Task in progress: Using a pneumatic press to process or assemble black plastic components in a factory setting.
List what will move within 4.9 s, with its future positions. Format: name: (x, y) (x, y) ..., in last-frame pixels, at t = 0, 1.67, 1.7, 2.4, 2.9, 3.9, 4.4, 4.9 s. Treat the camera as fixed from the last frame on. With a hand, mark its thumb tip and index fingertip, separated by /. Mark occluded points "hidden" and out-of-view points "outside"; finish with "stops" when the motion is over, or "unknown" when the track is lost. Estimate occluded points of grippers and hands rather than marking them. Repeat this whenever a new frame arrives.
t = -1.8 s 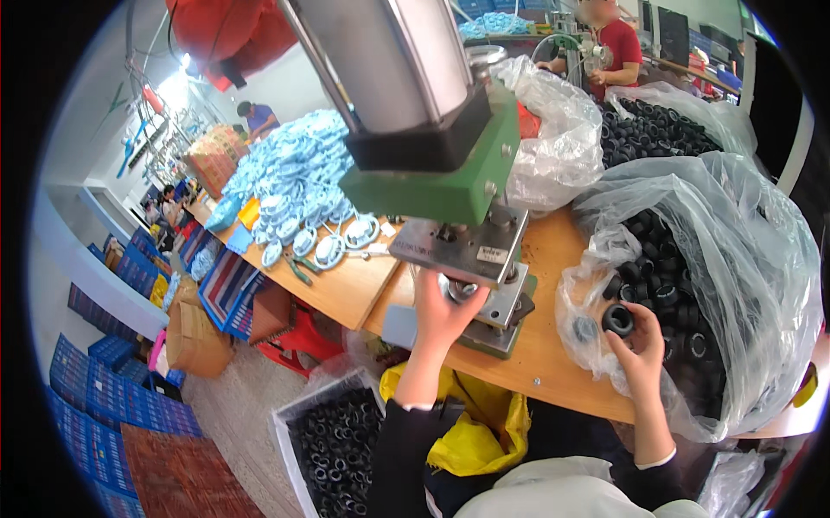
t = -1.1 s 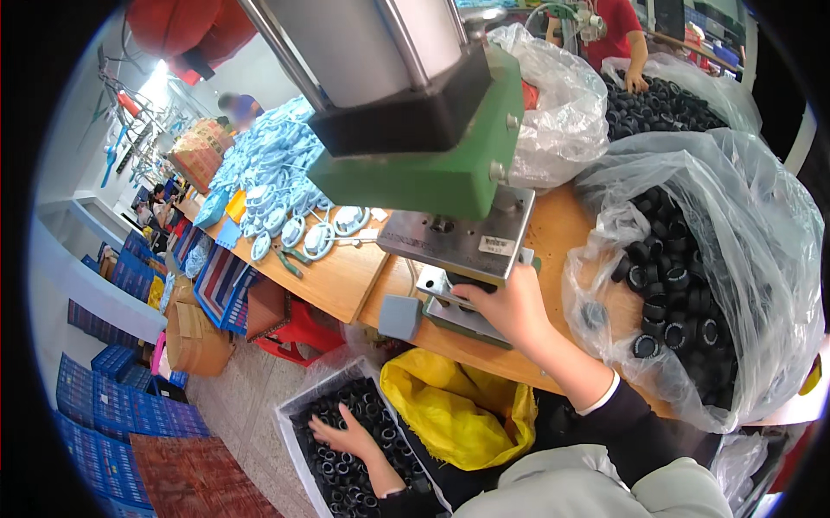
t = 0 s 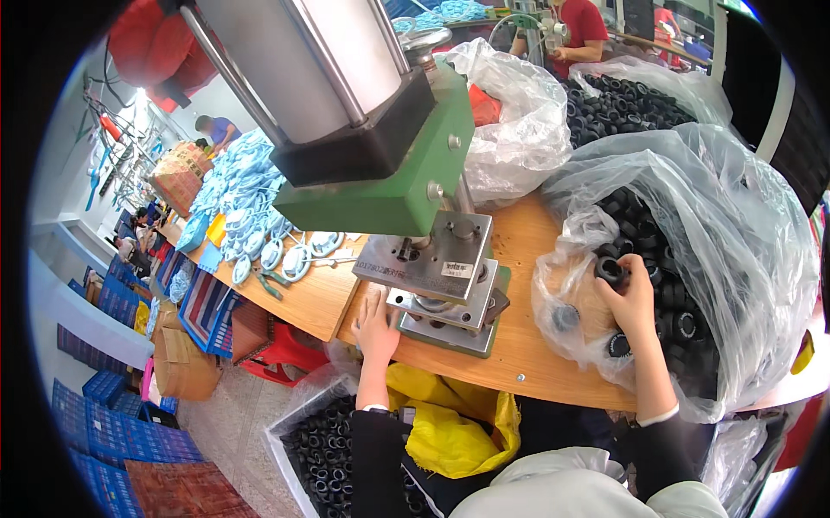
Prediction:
black plastic cap: (610, 272) hidden hidden (430, 286) (342, 427) hidden hidden hidden
black plastic cap: (565, 316) (571, 320) (570, 321) (581, 305) (448, 299) (413, 285) (396, 277) (396, 277)
black plastic cap: hidden hidden hidden hidden (608, 342) (621, 347) (623, 317) (624, 317)
left hand: (395, 318)/(384, 300) (400, 329)/(389, 304) (401, 329)/(389, 303) (463, 272)/(442, 251) (348, 416)/(321, 423) (391, 323)/(386, 304) (381, 322)/(375, 310) (366, 337)/(362, 320)
right hand: (601, 285)/(618, 267) (569, 339)/(567, 303) (568, 339)/(565, 302) (571, 326)/(594, 286) (438, 308)/(441, 277) (630, 348)/(634, 326) (601, 349)/(622, 319) (600, 348)/(611, 313)

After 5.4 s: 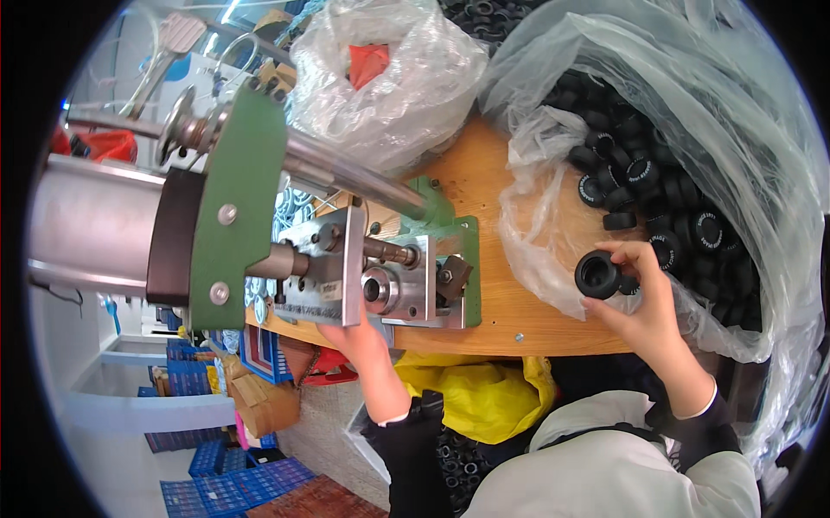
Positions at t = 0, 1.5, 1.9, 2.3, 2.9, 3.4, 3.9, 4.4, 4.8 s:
black plastic cap: (597, 275) hidden hidden hidden (345, 329) hidden hidden hidden hidden
black plastic cap: (628, 281) (624, 275) (632, 267) (616, 259) (486, 312) (383, 303) hidden hidden hidden
left hand: (349, 283)/(334, 266) (383, 304)/(373, 295) (385, 307)/(375, 297) (362, 320)/(337, 305) (394, 292)/(359, 292) (382, 418)/(356, 442) (372, 314)/(361, 304) (381, 311)/(365, 302) (374, 313)/(350, 307)
right hand: (594, 301)/(618, 261) (620, 291)/(627, 259) (626, 286)/(630, 241) (608, 281)/(630, 245) (491, 337)/(486, 285) (382, 311)/(379, 284) (550, 274)/(556, 236) (644, 256)/(641, 237) (630, 273)/(625, 253)

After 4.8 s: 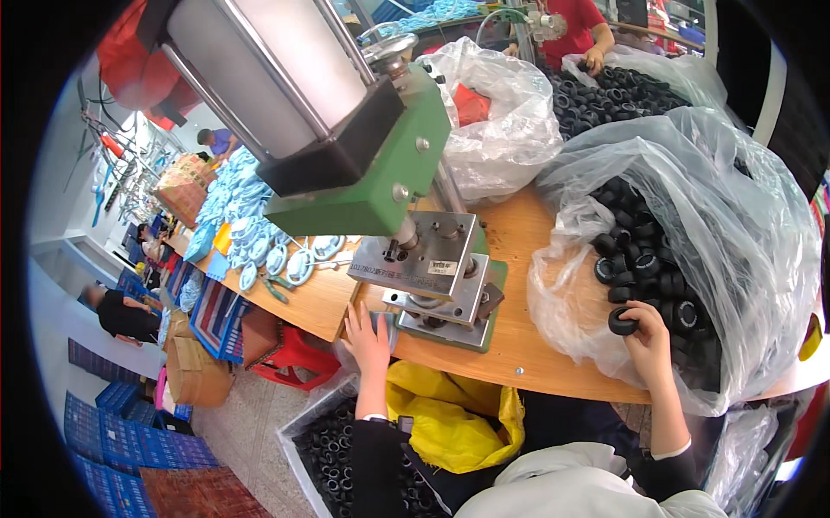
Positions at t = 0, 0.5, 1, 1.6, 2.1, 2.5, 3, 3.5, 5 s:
black plastic cap: hidden (421, 286) (357, 436) hidden hidden hidden hidden hidden hidden
black plastic cap: (622, 320) (557, 322) (426, 295) (395, 289) stops
left hand: (384, 316)/(362, 303) (447, 269)/(427, 255) (367, 425)/(340, 427) (384, 319)/(371, 303) (397, 314)/(388, 300) (400, 341)/(388, 328) (428, 381)/(422, 376) (399, 373)/(387, 367) (518, 382)/(501, 385)
right hand: (624, 335)/(625, 317) (562, 344)/(577, 303) (447, 318)/(453, 279) (469, 332)/(487, 272) (575, 334)/(583, 298) (588, 333)/(596, 299) (586, 338)/(591, 311) (599, 335)/(601, 310) outside

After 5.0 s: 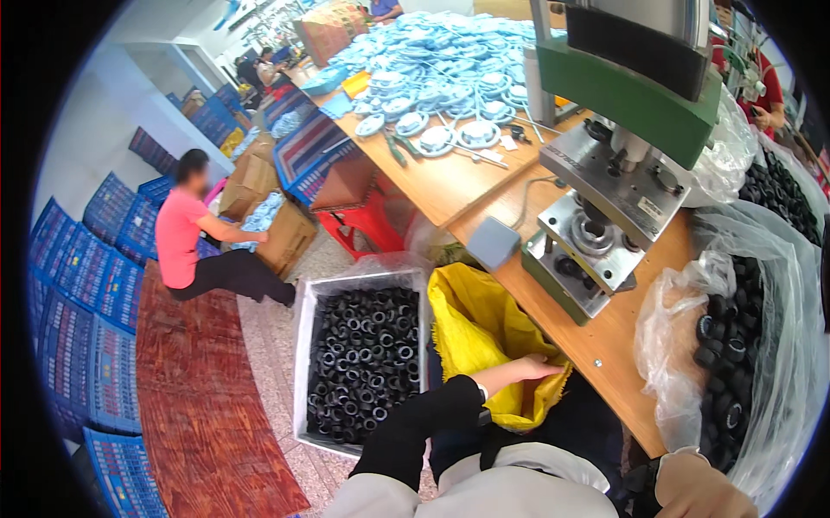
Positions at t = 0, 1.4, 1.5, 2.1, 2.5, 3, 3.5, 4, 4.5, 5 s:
yellow woven sack: (493, 343) (501, 340) (501, 342) (492, 335) (509, 327) (498, 337) (491, 341) (498, 341) (508, 338) (494, 350)
left hand: (569, 369)/(548, 361) (549, 345)/(554, 337) (552, 347)/(557, 339) (538, 330)/(537, 324) (559, 328)/(559, 321) (549, 329)/(546, 323) (540, 355)/(533, 340) (583, 379)/(590, 362) (606, 383)/(613, 369) (560, 379)/(557, 376)

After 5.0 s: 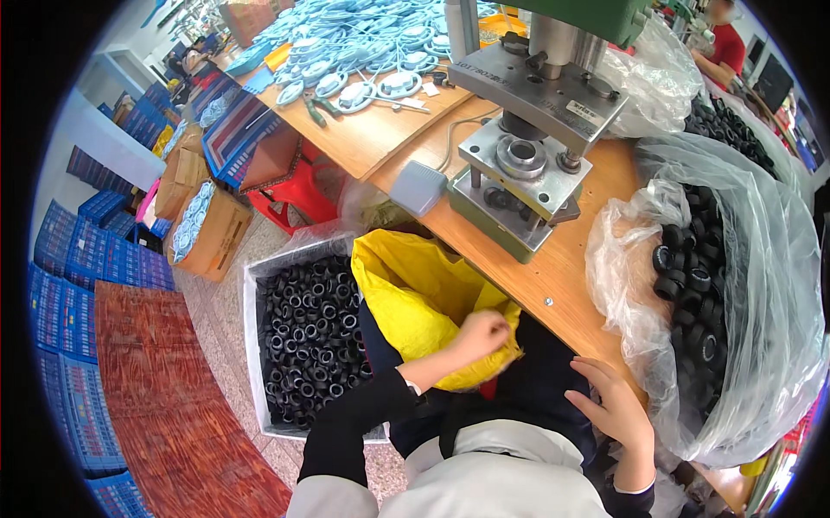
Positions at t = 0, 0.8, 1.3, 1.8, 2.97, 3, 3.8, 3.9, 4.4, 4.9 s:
yellow woven sack: (432, 308) (447, 295) (454, 278) (453, 281) (435, 303) (434, 304) (443, 324) (443, 319) (452, 318) (452, 318)
left hand: (507, 329)/(504, 327) (496, 285)/(492, 273) (498, 285)/(493, 278) (492, 265)/(490, 258) (414, 342)/(373, 322) (414, 343)/(375, 322) (440, 247)/(437, 261) (436, 235)/(444, 233) (387, 289)/(390, 288) (414, 295)/(419, 291)
right hand: (573, 396)/(579, 366) (517, 375)/(518, 355) (520, 307)/(532, 296) (524, 295)/(537, 287) (496, 395)/(496, 364) (494, 398)/(493, 367) (565, 390)/(571, 359) (567, 395)/(573, 363) (608, 338)/(611, 320) (658, 282)/(674, 280)

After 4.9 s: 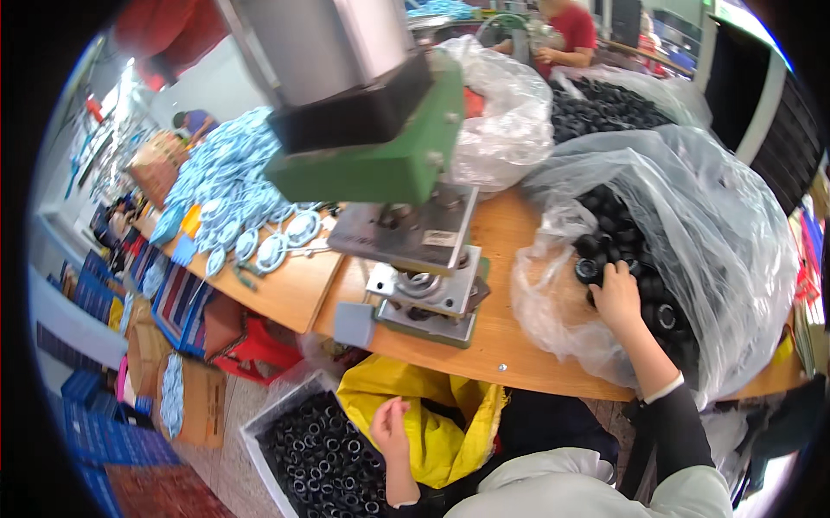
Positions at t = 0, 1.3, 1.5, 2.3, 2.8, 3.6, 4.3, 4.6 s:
black plastic cap: (598, 295) (563, 302) (595, 307) (439, 273) (420, 281) (347, 366) (307, 413) hidden
black plastic cap: hidden hidden hidden (595, 268) (595, 268) (592, 270) (426, 284) (444, 278)
left hand: (395, 405)/(397, 400) (398, 272)/(374, 270) (342, 386)/(321, 384) (346, 368)/(325, 360) (376, 314)/(364, 297) (403, 289)/(364, 259) (317, 397)/(294, 400) (325, 357)/(308, 345)
right hand: (594, 288)/(607, 278) (566, 306)/(569, 304) (588, 316)/(606, 288) (437, 300)/(456, 265) (421, 299)/(435, 264) (581, 283)/(596, 259) (415, 296)/(427, 260) (423, 299)/(436, 265)

